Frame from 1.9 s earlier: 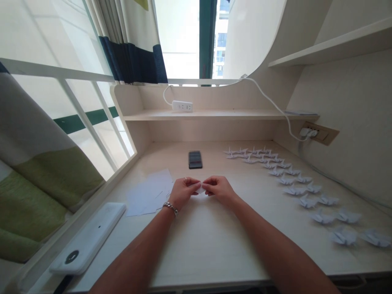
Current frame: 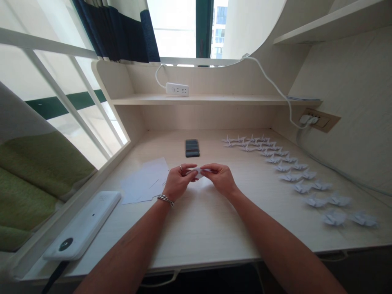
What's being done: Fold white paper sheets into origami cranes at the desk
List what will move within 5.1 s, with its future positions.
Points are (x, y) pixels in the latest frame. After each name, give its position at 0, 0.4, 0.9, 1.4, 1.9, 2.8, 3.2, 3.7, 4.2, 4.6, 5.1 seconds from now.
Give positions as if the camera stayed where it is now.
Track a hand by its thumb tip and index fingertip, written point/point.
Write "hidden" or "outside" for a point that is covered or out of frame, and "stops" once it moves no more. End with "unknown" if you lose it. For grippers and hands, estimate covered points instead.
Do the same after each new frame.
left hand: (200, 172)/(197, 166) (202, 175)/(199, 173) (202, 176)/(200, 174) (202, 175)/(200, 173) (201, 175)/(199, 172) (200, 178)/(200, 176) (201, 175)/(198, 173) (200, 176)/(197, 172) (201, 177)/(200, 172) (198, 174)/(195, 170) (200, 174)/(200, 169)

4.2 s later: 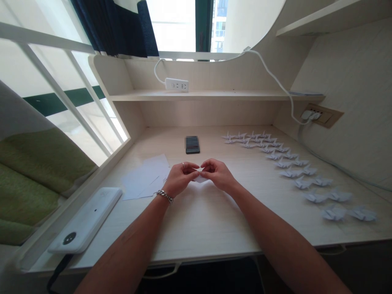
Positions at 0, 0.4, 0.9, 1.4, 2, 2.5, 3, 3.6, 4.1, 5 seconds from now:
left hand: (200, 174)/(199, 168) (197, 170)/(195, 166) (199, 170)/(200, 165) (194, 166)/(192, 163) (200, 171)/(198, 170) (200, 170)/(197, 171) (200, 169)/(196, 169) (202, 172)/(198, 171) stops
right hand: (200, 174)/(201, 168) (206, 164)/(205, 162) (199, 167)/(195, 166) (203, 167)/(202, 167) (201, 171)/(201, 170) (201, 169)/(201, 170) (201, 168)/(202, 168) (198, 173)/(200, 173) stops

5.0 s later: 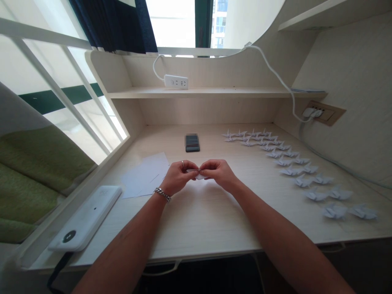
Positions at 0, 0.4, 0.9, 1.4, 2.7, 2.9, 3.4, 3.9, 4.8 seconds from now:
partly folded white paper crane: (200, 175) (202, 175) (200, 173) (199, 173) (197, 176) (198, 171) (198, 167) (199, 164) (200, 170)
left hand: (200, 173)/(199, 171) (198, 172)/(198, 171) (198, 172)/(200, 169) (200, 170)/(198, 168) (197, 170)/(198, 168) (194, 160)/(191, 157) (199, 166)/(196, 167) (201, 168)/(199, 165) (200, 170)/(199, 169)

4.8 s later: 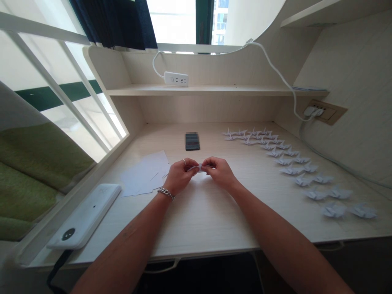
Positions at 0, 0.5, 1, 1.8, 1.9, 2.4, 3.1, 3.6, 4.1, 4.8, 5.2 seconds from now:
right hand: (202, 167)/(202, 167) (199, 170)/(199, 170) (201, 170)/(202, 167) (200, 169)/(201, 168) (200, 169)/(202, 167) (201, 170)/(203, 165) (210, 160)/(207, 158) (200, 166)/(196, 167) (203, 169)/(200, 172) (200, 171)/(200, 169) (200, 170)/(200, 168)

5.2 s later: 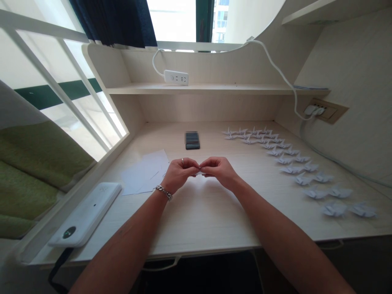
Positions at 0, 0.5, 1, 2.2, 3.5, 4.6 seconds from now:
partly folded white paper crane: (200, 171) (199, 169) (199, 169) (199, 170) (198, 161) (198, 163)

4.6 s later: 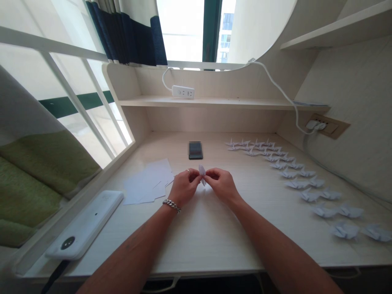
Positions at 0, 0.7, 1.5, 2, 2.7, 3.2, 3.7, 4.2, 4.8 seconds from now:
partly folded white paper crane: (202, 174) (203, 173) (207, 170) (205, 171) (203, 174) (202, 176) (202, 177) (203, 179) (204, 183)
left hand: (204, 176)/(203, 177) (203, 176)/(204, 175) (208, 177)/(211, 174) (205, 173)/(206, 173) (204, 173)/(204, 173) (203, 174)/(201, 173) (204, 175)/(201, 176) (206, 177)/(201, 177) (208, 182)/(204, 182)

